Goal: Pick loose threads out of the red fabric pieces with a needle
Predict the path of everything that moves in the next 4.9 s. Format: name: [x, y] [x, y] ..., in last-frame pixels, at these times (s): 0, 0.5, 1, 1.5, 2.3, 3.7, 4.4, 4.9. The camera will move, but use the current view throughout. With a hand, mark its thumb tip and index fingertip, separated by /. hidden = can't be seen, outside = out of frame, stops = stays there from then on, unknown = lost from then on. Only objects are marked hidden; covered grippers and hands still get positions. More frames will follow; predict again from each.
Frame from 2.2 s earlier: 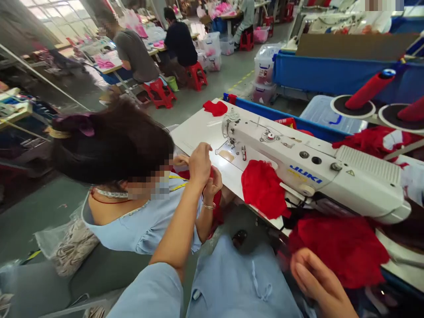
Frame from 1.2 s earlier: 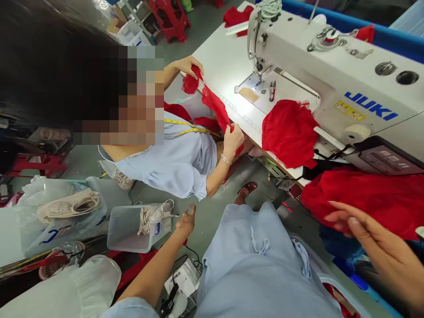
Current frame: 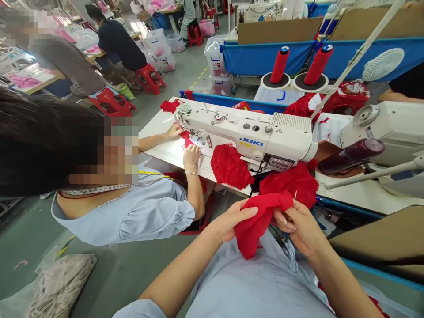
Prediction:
red fabric piece: [257, 219] [254, 204] [265, 217] [259, 197] [258, 204] [255, 213] [250, 206] [248, 203]
metal needle tool: [295, 198] [286, 198] [290, 207] hidden hidden [285, 202] hidden hidden
left hand: [258, 210]/[262, 208] [250, 190]/[253, 193] [264, 209]/[263, 211] [255, 195]/[263, 198] [247, 192]/[253, 192] [260, 201]/[258, 201] [258, 195]/[255, 200] [255, 196]/[254, 200]
right hand: [275, 200]/[281, 211] [278, 198]/[272, 204] [269, 199]/[258, 205] [260, 202]/[262, 207] [273, 190]/[273, 192] [262, 198]/[262, 201] [273, 211]/[254, 195] [271, 210]/[253, 194]

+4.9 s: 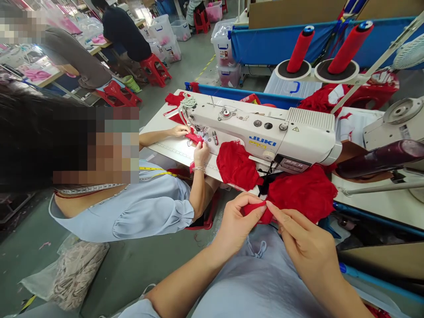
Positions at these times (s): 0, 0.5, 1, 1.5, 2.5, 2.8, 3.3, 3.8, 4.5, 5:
red fabric piece: [260, 213] [262, 215] [262, 216] [259, 219] [254, 221] [248, 216] [241, 212] [242, 221] [241, 215] [244, 221]
metal needle tool: hidden hidden [271, 209] [268, 209] [263, 208] [255, 205] [250, 206] [251, 209] stops
left hand: [268, 206]/[267, 210] [270, 204]/[267, 206] [271, 205]/[267, 210] [268, 207]/[264, 210] [261, 206]/[259, 210] [256, 203]/[253, 209] [248, 204]/[247, 210] [249, 205]/[247, 212] [249, 206]/[248, 214] [251, 209]/[246, 219]
right hand: [286, 222]/[265, 203] [282, 219]/[264, 202] [277, 217]/[267, 202] [281, 222]/[263, 204] [268, 218]/[257, 205] [267, 218]/[251, 204] [260, 217]/[244, 204] [254, 217]/[248, 205] [259, 221]/[245, 208] [254, 216]/[251, 207]

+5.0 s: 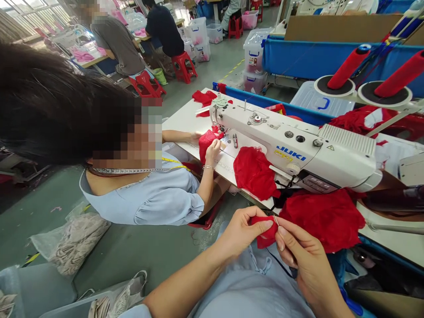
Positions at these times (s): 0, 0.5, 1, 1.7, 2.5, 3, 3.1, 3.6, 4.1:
red fabric piece: [266, 232] [272, 233] [273, 231] [263, 219] [283, 272] [282, 278] [284, 275] [269, 253] [286, 254]
metal needle tool: [277, 223] [291, 220] [265, 249] [286, 244] [316, 236] [319, 251] [324, 260] [289, 270] outside
left hand: [277, 221]/[267, 230] [278, 233]/[269, 234] [269, 236]/[274, 240] [268, 230]/[269, 226] [286, 258]/[278, 262] [296, 270]/[290, 273] [299, 281]/[290, 277] [277, 258]/[272, 265] [273, 252]/[276, 256]
right hand: [279, 229]/[273, 218] [288, 222]/[286, 232] [273, 251]/[270, 255] [266, 228]/[273, 237] [307, 241]/[315, 266] [305, 257]/[312, 282] [309, 263]/[315, 287] [291, 280]/[306, 306] [297, 287]/[304, 313]

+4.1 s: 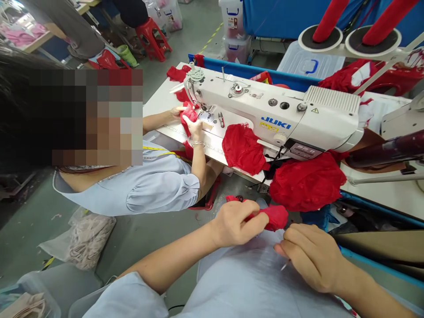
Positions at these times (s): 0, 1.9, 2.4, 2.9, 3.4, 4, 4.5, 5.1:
red fabric piece: [272, 217] [266, 200] [278, 193] [274, 196] [268, 195] [270, 192] [270, 197] [263, 193]
metal needle tool: [284, 267] [301, 231] [308, 207] [313, 204] [303, 204] [302, 209] hidden hidden
left hand: [260, 218]/[264, 221] [257, 201]/[266, 198] [264, 189]/[259, 177] [271, 184]/[267, 188] [265, 176]/[262, 181] [265, 177]/[261, 183] [258, 177]/[252, 186] [265, 185]/[263, 190]
right hand: [281, 242]/[289, 261] [311, 218]/[311, 214] [286, 197]/[279, 197] [291, 196]/[288, 199] [281, 195]/[280, 197] [282, 194]/[276, 193] [283, 192]/[282, 195] [274, 191]/[268, 192]

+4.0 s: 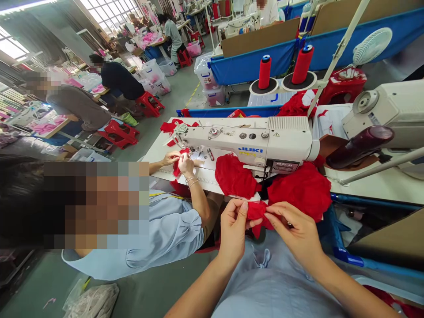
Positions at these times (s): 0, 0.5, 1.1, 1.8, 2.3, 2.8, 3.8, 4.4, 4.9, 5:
red fabric piece: [258, 215] [259, 220] [254, 217] [252, 222] [256, 219] [255, 219] [255, 228] [255, 218] [266, 213] [257, 214]
left hand: [248, 202]/[249, 207] [244, 203]/[244, 212] [253, 209]/[254, 213] [248, 206]/[250, 214] [245, 205]/[251, 211] [255, 215]/[251, 209] [246, 206]/[247, 211] [244, 215]/[247, 218] [259, 214]/[253, 223] [245, 204]/[247, 219]
right hand: [269, 214]/[264, 214] [268, 212]/[270, 214] [260, 213]/[260, 214] [260, 217]/[258, 207] [265, 209]/[264, 213] [266, 208]/[266, 214] [260, 211]/[260, 211] [261, 205]/[263, 220] [266, 210]/[263, 212] [264, 209]/[261, 211]

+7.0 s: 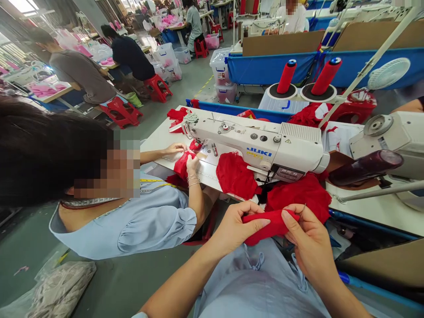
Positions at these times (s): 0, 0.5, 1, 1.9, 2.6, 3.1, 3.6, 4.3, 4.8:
red fabric piece: [269, 224] [264, 235] [264, 236] [262, 235] [262, 235] [262, 234] [261, 236] [258, 234] [260, 227]
metal needle tool: [303, 210] [271, 214] [271, 215] [271, 215] [272, 215] [272, 213] [274, 216] [269, 213] [269, 214]
left hand: [273, 221]/[265, 221] [278, 217]/[268, 220] [279, 218]/[268, 223] [278, 218]/[269, 225] [279, 216]/[269, 225] [278, 215]/[268, 222] [279, 215]/[267, 222] [273, 213]/[262, 219] [273, 213]/[265, 224]
right hand: [283, 211]/[283, 213] [292, 234]/[270, 214] [297, 234]/[273, 216] [288, 232]/[270, 215] [287, 231]/[268, 213] [290, 229]/[269, 211] [281, 228]/[274, 213] [286, 226]/[267, 211] [285, 230]/[265, 212]

